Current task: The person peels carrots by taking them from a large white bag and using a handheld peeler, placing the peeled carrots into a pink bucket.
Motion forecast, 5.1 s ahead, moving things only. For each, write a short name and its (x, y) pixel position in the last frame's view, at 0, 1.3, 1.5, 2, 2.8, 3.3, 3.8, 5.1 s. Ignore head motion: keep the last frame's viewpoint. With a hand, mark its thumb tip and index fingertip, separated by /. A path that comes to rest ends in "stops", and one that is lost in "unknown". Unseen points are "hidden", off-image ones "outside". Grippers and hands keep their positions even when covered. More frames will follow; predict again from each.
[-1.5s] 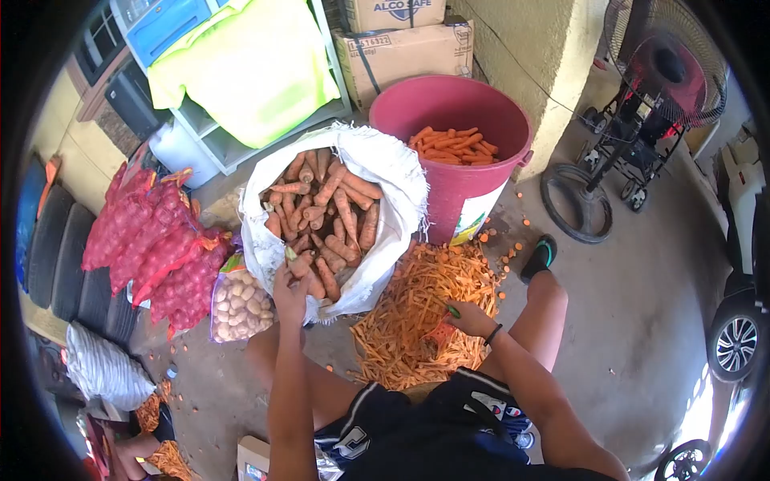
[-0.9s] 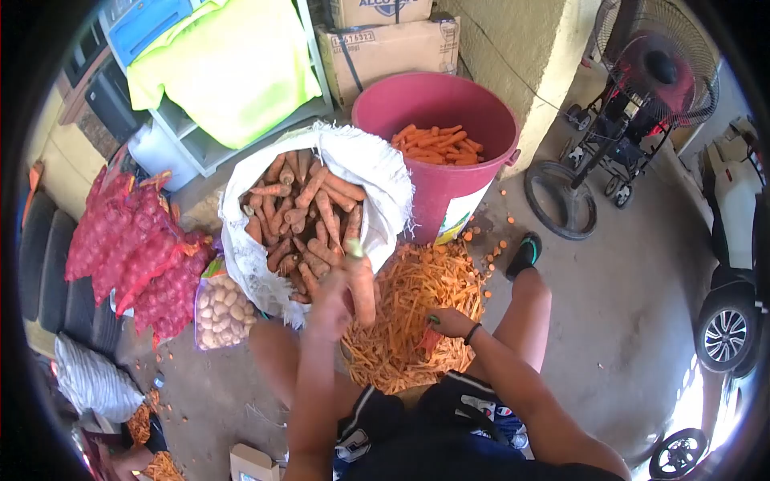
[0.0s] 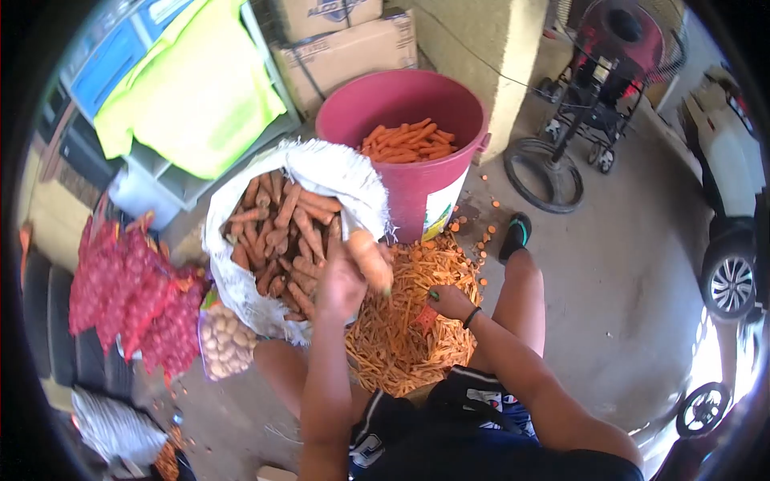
large unpeeled carrot with green stem stub: (371, 261) (382, 284) (370, 264) (355, 251) (355, 251) (387, 272) (375, 287) (367, 282)
green handheld peeler: (433, 295) (427, 303) (425, 309) stops
left hand: (332, 238)/(373, 236) (386, 256)/(399, 267) (350, 232)/(381, 236) (338, 224)/(365, 227) (345, 223)/(369, 221) (366, 245)/(392, 259) (375, 260)/(389, 259) (360, 257)/(380, 268)
right hand: (429, 302)/(432, 297) (425, 313)/(425, 308) (423, 317)/(424, 311) (424, 318)/(421, 310) (422, 315)/(420, 308) (419, 315)/(420, 307) (419, 319)/(419, 310) (422, 321)/(423, 314)

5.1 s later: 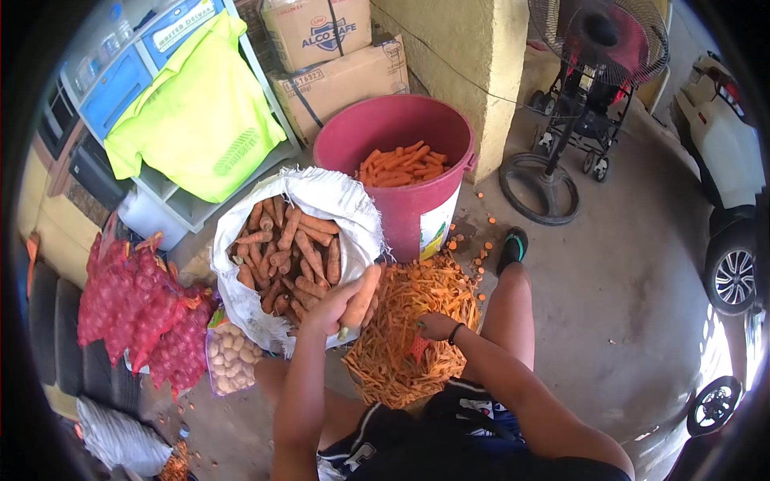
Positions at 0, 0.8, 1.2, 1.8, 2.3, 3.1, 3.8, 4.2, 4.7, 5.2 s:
large unpeeled carrot with green stem stub: (361, 297) (369, 283) (361, 284) (356, 283) (356, 295) (358, 293) (355, 277) (356, 280) (362, 276) (367, 272)
left hand: (354, 274)/(374, 285) (357, 261)/(377, 266) (353, 270)/(369, 268) (346, 265)/(367, 263) (345, 275)/(362, 274) (351, 280)/(362, 276) (343, 267)/(361, 268) (349, 268)/(360, 267) (355, 266)/(360, 260) (351, 260)/(366, 257)

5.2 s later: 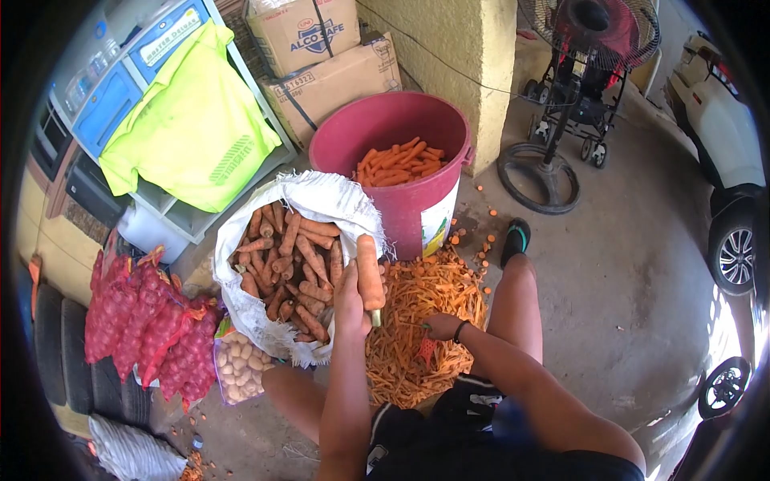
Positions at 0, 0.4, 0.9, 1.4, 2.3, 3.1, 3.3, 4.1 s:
large unpeeled carrot with green stem stub: (369, 273) (372, 273) (367, 273) (376, 282) (349, 276) (355, 286) (347, 299) (360, 297)
left hand: (353, 263)/(368, 258) (359, 260)/(372, 255) (351, 263)/(363, 258) (364, 269)/(373, 266) (320, 266)/(344, 256) (339, 266)/(361, 265) (333, 270)/(362, 270) (356, 277)/(374, 277)

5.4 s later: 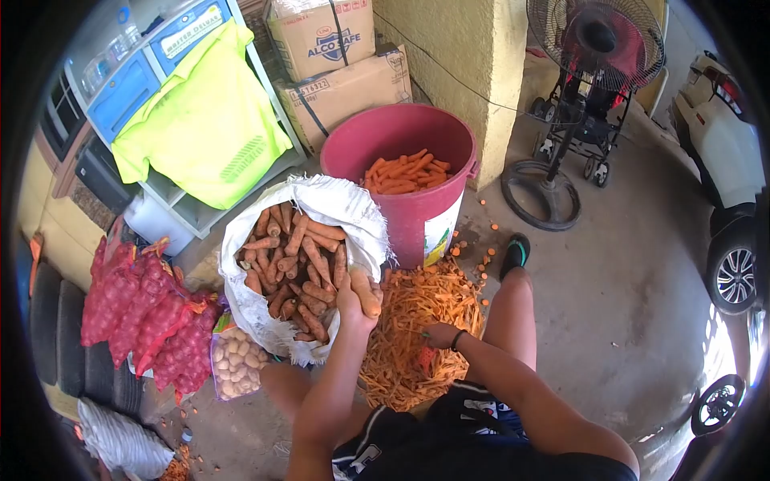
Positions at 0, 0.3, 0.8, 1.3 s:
large unpeeled carrot with green stem stub: (365, 292) (375, 283) (379, 290) (373, 315)
left hand: (346, 272)/(362, 270) (370, 255)/(374, 251) (368, 266)/(388, 272) (360, 293)/(382, 301)

